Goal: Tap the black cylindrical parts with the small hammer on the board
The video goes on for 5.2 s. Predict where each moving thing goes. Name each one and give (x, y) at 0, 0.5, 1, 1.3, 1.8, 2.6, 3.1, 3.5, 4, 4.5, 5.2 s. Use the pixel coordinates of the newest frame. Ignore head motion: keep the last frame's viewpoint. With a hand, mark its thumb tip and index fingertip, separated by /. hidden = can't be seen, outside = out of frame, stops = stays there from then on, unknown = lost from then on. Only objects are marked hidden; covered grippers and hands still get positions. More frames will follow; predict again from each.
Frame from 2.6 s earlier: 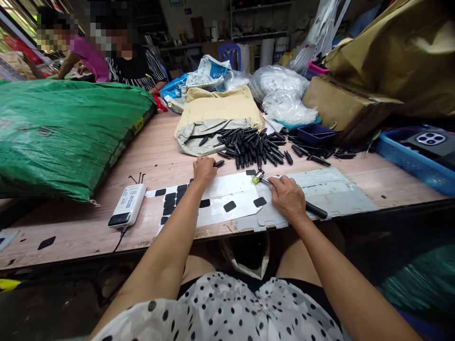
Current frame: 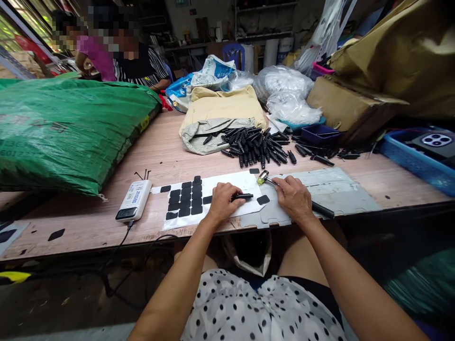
small hammer with yellow tip: (273, 184) (273, 184) (272, 183) (273, 183) (273, 183) (273, 180) (252, 198) (260, 196) (276, 182) stops
black cylindrical part: hidden hidden hidden (225, 157) (232, 160) (246, 194) (240, 194) (243, 194) (246, 195) (267, 227) hidden
left hand: (244, 200)/(243, 195) (261, 261)/(262, 246) (227, 156)/(230, 148) (223, 160)/(225, 158) (228, 166)/(230, 158) (244, 199)/(243, 193) (243, 198)/(244, 194) (243, 198)/(243, 193) (242, 201)/(243, 194) (262, 230)/(262, 228) (209, 134)/(207, 137)
right hand: (278, 186)/(273, 180) (278, 187)/(273, 180) (277, 186)/(273, 180) (277, 186)/(274, 181) (278, 186)/(274, 181) (277, 185)/(272, 175) (262, 204)/(252, 193) (269, 200)/(259, 190) (281, 184)/(276, 178) stops

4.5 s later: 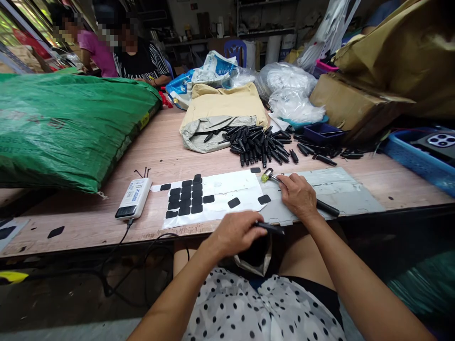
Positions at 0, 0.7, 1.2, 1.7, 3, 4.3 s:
small hammer with yellow tip: (277, 181) (277, 181) (276, 179) (276, 180) (276, 181) (258, 196)
handful of black cylindrical parts: hidden hidden hidden (235, 143) (232, 152) hidden
black cylindrical part: hidden hidden hidden hidden (225, 169) (241, 198)
left hand: (264, 230)/(263, 228) (211, 132)/(209, 135) unknown
right hand: (282, 184)/(278, 178) (282, 184)/(277, 177) (281, 184)/(276, 176) (281, 183)/(278, 178) (282, 184)/(279, 180) (265, 207)/(255, 193)

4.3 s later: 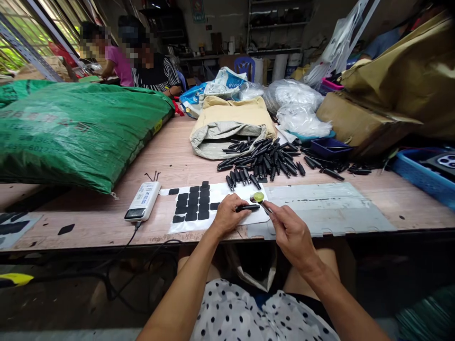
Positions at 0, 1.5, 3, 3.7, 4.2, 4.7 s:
small hammer with yellow tip: (266, 207) (288, 197) (288, 196) (271, 203) (269, 207) (290, 197)
black cylindrical part: (230, 183) (230, 183) (233, 187) (250, 207) stops
left hand: (249, 212)/(251, 207) (249, 212)/(249, 207) (234, 193)/(233, 190) (252, 211)/(252, 205) stops
right hand: (273, 218)/(263, 203) (293, 201)/(289, 194) (292, 202)/(289, 194) (277, 209)/(269, 198) (278, 217)/(268, 204) (295, 200)/(290, 194)

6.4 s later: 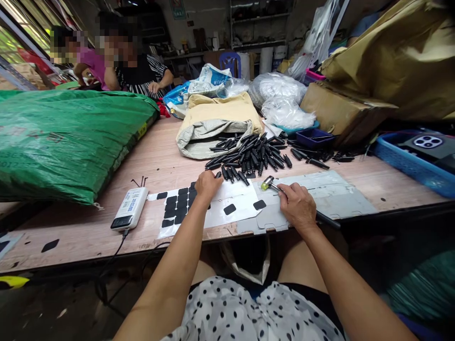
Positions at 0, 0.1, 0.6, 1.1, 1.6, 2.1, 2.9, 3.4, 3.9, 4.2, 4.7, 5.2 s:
small hammer with yellow tip: (277, 189) (278, 190) (277, 189) (253, 200) (255, 203) (275, 190) (275, 191) (275, 191) (275, 191) (275, 191) (248, 205) (261, 199)
black cylindrical part: (218, 175) (214, 178) (238, 200) (238, 202) (237, 202) (238, 203) hidden hidden hidden hidden hidden hidden
black cylindrical part: (225, 172) (225, 172) (225, 172) (225, 172) (225, 172) (225, 172) (225, 172) (223, 172) (236, 189) (241, 201) (235, 202) (240, 202)
left hand: (219, 180)/(215, 181) (216, 183)/(214, 181) (241, 206)/(239, 200) (239, 207)/(238, 201) (239, 207)/(238, 201) (238, 209)/(237, 201) (259, 274)/(260, 269) (225, 172)/(223, 174) (233, 196)/(233, 191) (239, 207)/(238, 201) stops
right hand: (281, 193)/(278, 187) (281, 193)/(279, 187) (282, 193)/(278, 187) (259, 207)/(249, 197) (264, 208)/(255, 199) (281, 193)/(276, 188) (280, 193)/(276, 187) (280, 194)/(276, 188) (280, 194)/(276, 188) (281, 194)/(275, 187) (257, 211)/(245, 202) (268, 206)/(259, 196)

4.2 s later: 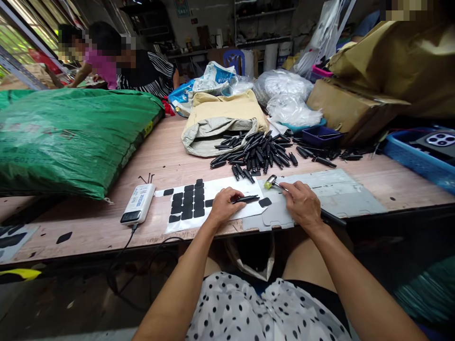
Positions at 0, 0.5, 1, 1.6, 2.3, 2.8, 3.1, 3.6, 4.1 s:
small hammer with yellow tip: (281, 189) (253, 201) (267, 196) (281, 185) (281, 186) (282, 186) (282, 185) (283, 185) (252, 200)
black cylindrical part: (235, 172) (235, 172) (235, 172) (235, 172) (235, 172) (233, 170) (234, 177) (242, 198) (238, 198)
left hand: (244, 204)/(244, 198) (243, 204)/(243, 200) (243, 204)/(243, 199) (243, 207)/(244, 199) (263, 259)/(267, 247) (236, 172)/(233, 173) (235, 183)/(234, 180) (244, 203)/(243, 197) (243, 203)/(243, 198)
right hand: (287, 191)/(281, 184) (263, 208)/(250, 199) (274, 203)/(265, 193) (286, 188)/(281, 182) (286, 188)/(282, 181) (286, 188)/(282, 181) (286, 188)/(282, 181) (286, 188)/(281, 181) (261, 205)/(251, 197)

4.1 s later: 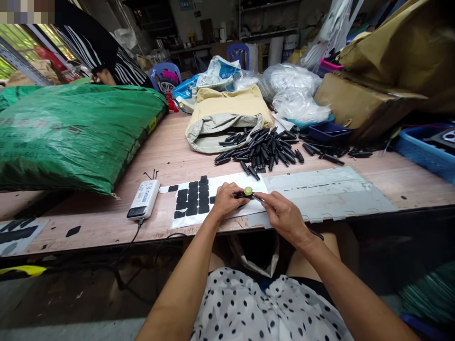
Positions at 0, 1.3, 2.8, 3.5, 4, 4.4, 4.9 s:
small hammer with yellow tip: (258, 197) (286, 186) (286, 185) (263, 193) (265, 193) (282, 182) (291, 183)
black cylindrical part: (245, 168) (245, 168) (253, 194) stops
right hand: (266, 202)/(256, 193) (291, 188)/(287, 181) (290, 187)/(287, 181) (269, 198)/(261, 187) (272, 202)/(263, 190) (288, 188)/(283, 178) (294, 187)/(291, 180)

